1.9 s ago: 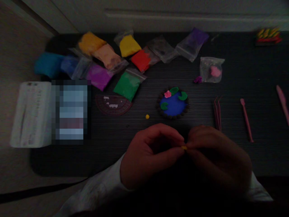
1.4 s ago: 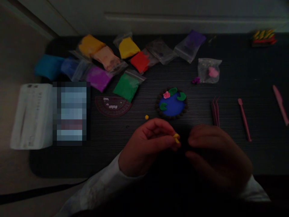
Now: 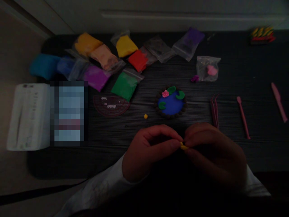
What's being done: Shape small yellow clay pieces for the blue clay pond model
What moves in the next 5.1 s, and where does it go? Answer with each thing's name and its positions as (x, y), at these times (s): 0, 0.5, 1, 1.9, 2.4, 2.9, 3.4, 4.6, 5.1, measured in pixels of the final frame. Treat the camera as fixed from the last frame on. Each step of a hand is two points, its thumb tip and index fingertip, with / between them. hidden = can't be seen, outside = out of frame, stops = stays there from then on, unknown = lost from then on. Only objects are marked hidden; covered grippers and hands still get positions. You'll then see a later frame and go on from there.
curved yellow clay piece: (183, 146) (183, 143) (182, 139) (185, 143) (182, 140) stops
left hand: (178, 144)/(182, 142) (179, 143)/(183, 141) (177, 145)/(181, 136) (180, 149)/(189, 142) (177, 143)/(183, 137) (178, 144)/(182, 140) (178, 144)/(182, 140) (177, 139)/(178, 140) (176, 144)/(180, 139)
right hand: (188, 152)/(185, 145) (186, 152)/(188, 138) (184, 145)/(185, 140) (188, 149)/(185, 143) (186, 149)/(184, 140) (185, 148)/(184, 139) (185, 147)/(183, 140) stops

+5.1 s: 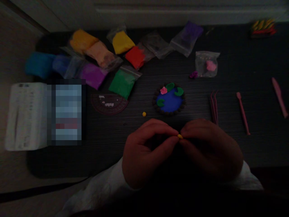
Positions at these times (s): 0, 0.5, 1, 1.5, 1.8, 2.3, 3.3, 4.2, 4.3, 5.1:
curved yellow clay piece: (180, 136) (179, 136) (210, 138) hidden hidden hidden hidden hidden hidden hidden
left hand: (174, 140)/(178, 136) (175, 140)/(178, 136) (187, 153)/(187, 133) unknown
right hand: (182, 142)/(182, 136) (182, 143)/(181, 138) (212, 144)/(213, 140) unknown

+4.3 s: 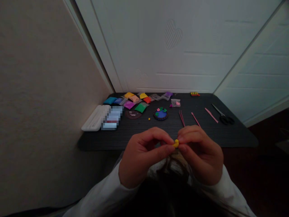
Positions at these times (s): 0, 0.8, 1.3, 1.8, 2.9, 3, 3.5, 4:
left hand: (174, 149)/(174, 146) (169, 147)/(173, 145) (170, 148)/(171, 145) (171, 149)/(172, 144) (168, 146)/(173, 143) (168, 147)/(173, 144) (170, 150)/(174, 146) (170, 153)/(176, 143)
right hand: (179, 148)/(178, 144) (179, 148)/(178, 144) (178, 150)/(178, 144) (179, 146)/(179, 142) (174, 147)/(173, 143) (174, 148)/(174, 143) (175, 150)/(174, 148) (177, 150)/(177, 148)

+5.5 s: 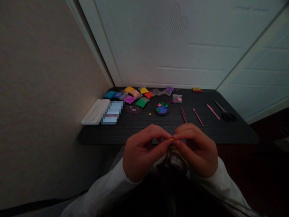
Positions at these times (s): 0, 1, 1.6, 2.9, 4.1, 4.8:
curved yellow clay piece: (172, 140) (163, 122) (164, 122) (161, 123) stops
small yellow clay ball: (150, 114) hidden hidden (161, 121) (161, 122) hidden
left hand: (167, 144)/(172, 141) (155, 112)/(156, 110) (161, 121)/(162, 118) (157, 119)/(159, 117) (159, 120)/(161, 118) (160, 121)/(162, 119)
right hand: (176, 145)/(173, 140) (165, 120)/(163, 118) (167, 119)/(165, 116) (164, 123)/(163, 121) stops

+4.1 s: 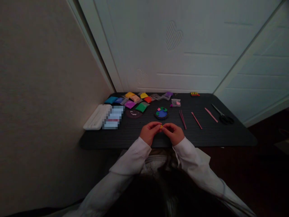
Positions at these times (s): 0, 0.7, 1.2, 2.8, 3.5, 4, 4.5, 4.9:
right hand: (163, 128)/(162, 126) (163, 128)/(162, 125) (163, 128)/(161, 126) (167, 122)/(163, 121) (163, 125)/(160, 123) unknown

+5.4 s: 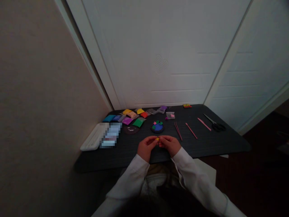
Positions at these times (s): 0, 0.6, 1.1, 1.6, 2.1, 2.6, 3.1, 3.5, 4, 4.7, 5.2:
curved yellow clay piece: (158, 140) (158, 140) (157, 140) (156, 139) (156, 141) (162, 133) (162, 133) (162, 133) hidden hidden hidden
left hand: (155, 139)/(156, 137) (153, 138)/(154, 136) (154, 139)/(155, 136) (153, 138)/(154, 136) (155, 140)/(155, 137) (163, 141)/(162, 139) (165, 141)/(164, 138) (159, 138)/(158, 135) stops

